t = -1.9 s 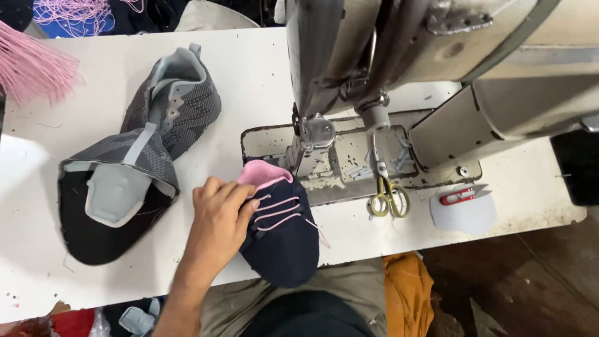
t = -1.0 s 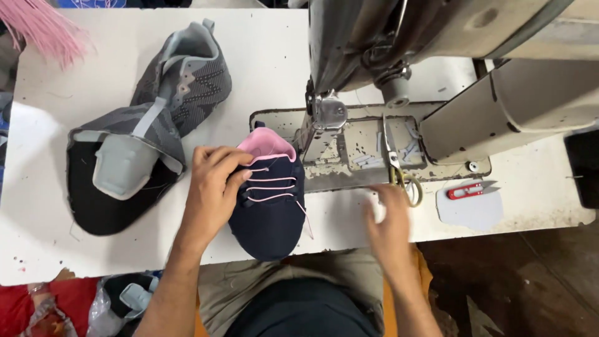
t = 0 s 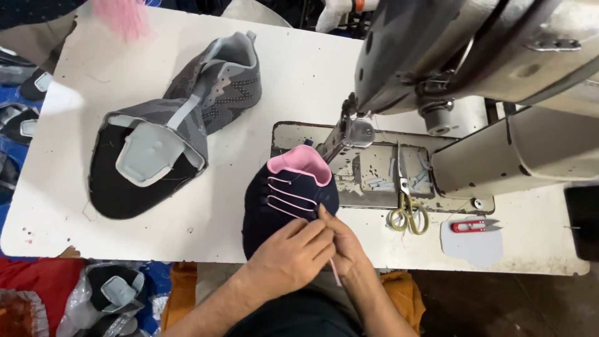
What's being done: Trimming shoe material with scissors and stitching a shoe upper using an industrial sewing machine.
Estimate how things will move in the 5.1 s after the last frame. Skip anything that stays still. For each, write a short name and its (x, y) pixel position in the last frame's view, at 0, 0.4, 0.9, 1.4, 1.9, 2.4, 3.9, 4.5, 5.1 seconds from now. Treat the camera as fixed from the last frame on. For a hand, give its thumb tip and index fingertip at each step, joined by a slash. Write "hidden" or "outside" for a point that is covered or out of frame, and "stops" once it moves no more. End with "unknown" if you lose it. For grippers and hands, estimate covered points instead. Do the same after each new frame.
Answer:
navy shoe upper with pink lining: (288, 201) (278, 200) (276, 192) (278, 190) (277, 189) (276, 190) (276, 196) (288, 187) (286, 185)
pink shoelace: (291, 200) (281, 190) (269, 191) (270, 189) (266, 193) (267, 195) (269, 186) (280, 180) (276, 180)
left hand: (326, 263)/(328, 249) (327, 278)/(335, 272) (217, 197)/(228, 196) (240, 195)/(245, 192) (242, 198)/(238, 195) (244, 195)/(243, 191) (193, 179)/(177, 172) (287, 212)/(287, 204) (291, 209)/(288, 208)
right hand: (326, 209)/(312, 213) (314, 194)/(293, 188) (312, 194)/(292, 188) (312, 194)/(293, 186) (313, 195)/(292, 187) (311, 196)/(291, 190) (311, 198)/(298, 191) (314, 202)/(301, 196) (309, 204)/(300, 200)

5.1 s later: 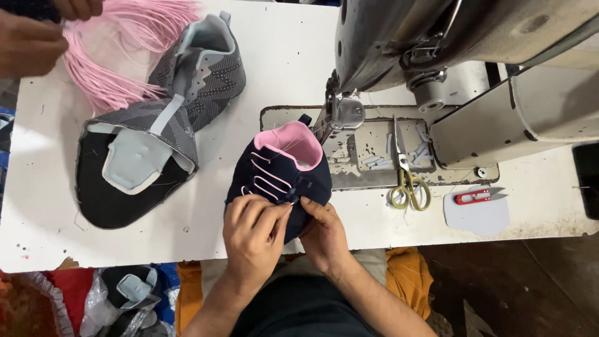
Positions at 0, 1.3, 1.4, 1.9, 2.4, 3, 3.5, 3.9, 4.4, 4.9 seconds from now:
navy shoe upper with pink lining: (281, 183) (256, 178) (256, 178) (263, 181) (260, 178) (247, 186) (249, 192) (254, 195) (266, 177) (272, 208)
pink shoelace: (269, 181) (251, 176) (252, 174) (259, 177) (255, 173) (255, 181) (265, 191) (271, 189) (274, 187) (278, 200)
left hand: (288, 207)/(285, 206) (280, 201)/(279, 190) (277, 200)/(277, 189) (288, 202)/(286, 189) (290, 200)/(288, 188) (280, 214)/(283, 218) (276, 225)/(277, 229) (270, 214)/(273, 216) (239, 164)/(242, 166) (233, 184)/(242, 182)
right hand: (308, 199)/(298, 195) (297, 201)/(291, 199) (295, 199)/(292, 201) (304, 199)/(305, 208) (296, 204)/(291, 207) (307, 219)/(315, 224) (274, 192)/(278, 185) (285, 191)/(290, 187) (293, 199)/(298, 190) (301, 209)/(300, 183)

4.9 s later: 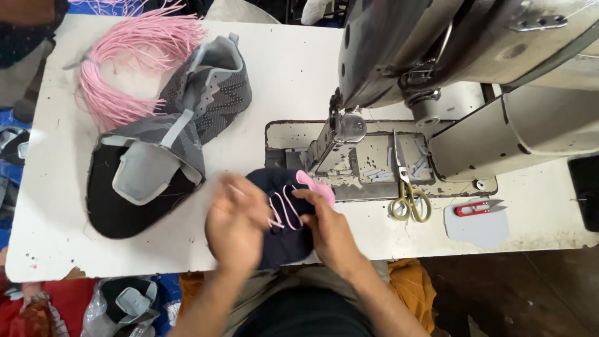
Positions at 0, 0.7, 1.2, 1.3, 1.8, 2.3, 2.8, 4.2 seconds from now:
navy shoe upper with pink lining: (276, 215) (280, 195) (264, 201) (263, 198) (277, 192) (277, 193) (281, 195) (293, 212)
pink shoelace: (284, 208) (284, 199) (287, 199) (286, 197) (283, 197) (280, 199) (287, 195) (298, 200)
left hand: (241, 191)/(249, 190) (278, 196)/(271, 194) (291, 221)/(286, 217) (293, 221)/(288, 217) (272, 198)/(266, 188) (264, 189)/(260, 188) (256, 200)/(259, 196) (295, 211)/(290, 209)
right hand: (304, 217)/(303, 191) (299, 215)/(299, 208) (305, 200)/(305, 195) (305, 201)/(307, 196) (300, 212)/(301, 210) (302, 212)/(298, 208) (309, 204)/(310, 196) (302, 229)/(318, 190)

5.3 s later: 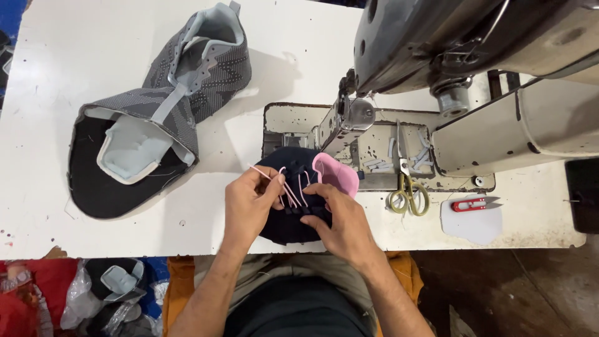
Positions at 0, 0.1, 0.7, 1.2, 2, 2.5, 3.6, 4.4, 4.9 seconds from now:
navy shoe upper with pink lining: (295, 195) (296, 195) (290, 195) (289, 186) (311, 197) (309, 194) (266, 179) (273, 193) (274, 191)
pink shoelace: (291, 190) (290, 190) (302, 192) (300, 188) (314, 200) (319, 202) (277, 179) (285, 192) (288, 192)
gold-handled scissors: (404, 175) (404, 175) (404, 175) (404, 175) (404, 175) (404, 175) (404, 175) (415, 185) (356, 232)
left hand: (282, 177)/(281, 181) (280, 175)/(279, 178) (322, 291)/(319, 289) (314, 255)/(313, 251) (303, 210)/(292, 208) (319, 233)/(315, 222) (309, 210)/(296, 209) (322, 234)/(308, 233) (323, 235)/(312, 232)
right hand: (303, 220)/(309, 189) (302, 222)/(308, 191) (307, 203)/(321, 185) (308, 206)/(318, 187) (332, 205)/(328, 194) (337, 206)/(340, 184) (312, 189)/(306, 160) (411, 208)/(426, 192) (347, 267)/(368, 225)

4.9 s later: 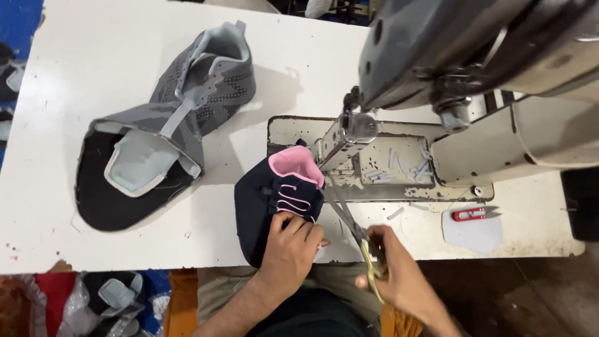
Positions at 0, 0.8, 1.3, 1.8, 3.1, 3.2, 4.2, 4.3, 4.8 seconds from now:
navy shoe upper with pink lining: (279, 201) (282, 199) (286, 200) (276, 207) (271, 206) (273, 206) (266, 202) stops
pink shoelace: (292, 201) (276, 202) (290, 198) (278, 207) (278, 204) (280, 204) (270, 203) (270, 201) (275, 199)
gold-handled scissors: (360, 239) (389, 191) (388, 186) stops
left hand: (328, 243)/(317, 240) (324, 236)/(312, 233) (275, 213)/(273, 200) (261, 211)/(258, 204) (272, 201)/(275, 197) (273, 206)/(274, 200) (252, 210)/(258, 199) (250, 210)/(258, 198) (265, 209)/(262, 206)
right hand: (353, 274)/(371, 231) (389, 222)/(399, 203) (319, 194)/(314, 193) (295, 183)/(292, 174) (290, 199)/(290, 191) (293, 198)/(292, 190) (288, 196)/(295, 188) (288, 196)/(296, 187) (290, 190)/(296, 184)

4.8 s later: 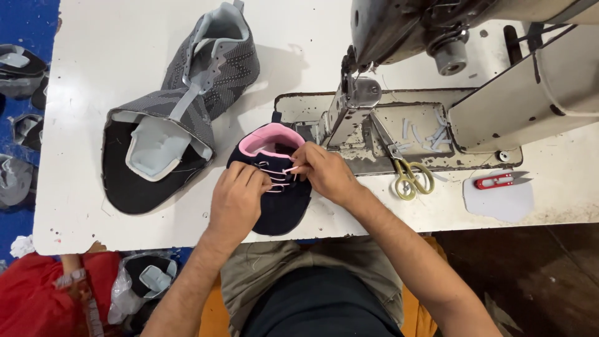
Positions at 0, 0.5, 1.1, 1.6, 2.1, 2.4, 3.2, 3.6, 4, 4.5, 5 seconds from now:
navy shoe upper with pink lining: (271, 180) (270, 181) (269, 183) (269, 185) (275, 171) (272, 174) (271, 171) (268, 176) (249, 188) (248, 185) (252, 187)
pink shoelace: (278, 178) (271, 179) (271, 181) (281, 180) (283, 173) (276, 174) (264, 173) (256, 182) (244, 183) (251, 187) (251, 194)
left hand: (268, 188)/(265, 185) (250, 196)/(247, 192) (249, 191)/(255, 181) (279, 194)/(278, 187) (277, 191)/(265, 172) (274, 192)/(257, 170) (272, 193)/(251, 175) (269, 194)/(240, 176) (234, 179)/(239, 171) (206, 180)/(213, 175) (229, 189)/(224, 175)
right hand: (294, 168)/(299, 162) (295, 169)/(300, 162) (290, 169)/(295, 162) (290, 171)/(294, 163) (342, 164)/(341, 166) (357, 142)/(357, 147) (286, 149)/(295, 146) (253, 174)/(260, 161) (222, 184)/(217, 173) (241, 168)/(220, 159) (246, 169)/(229, 161)

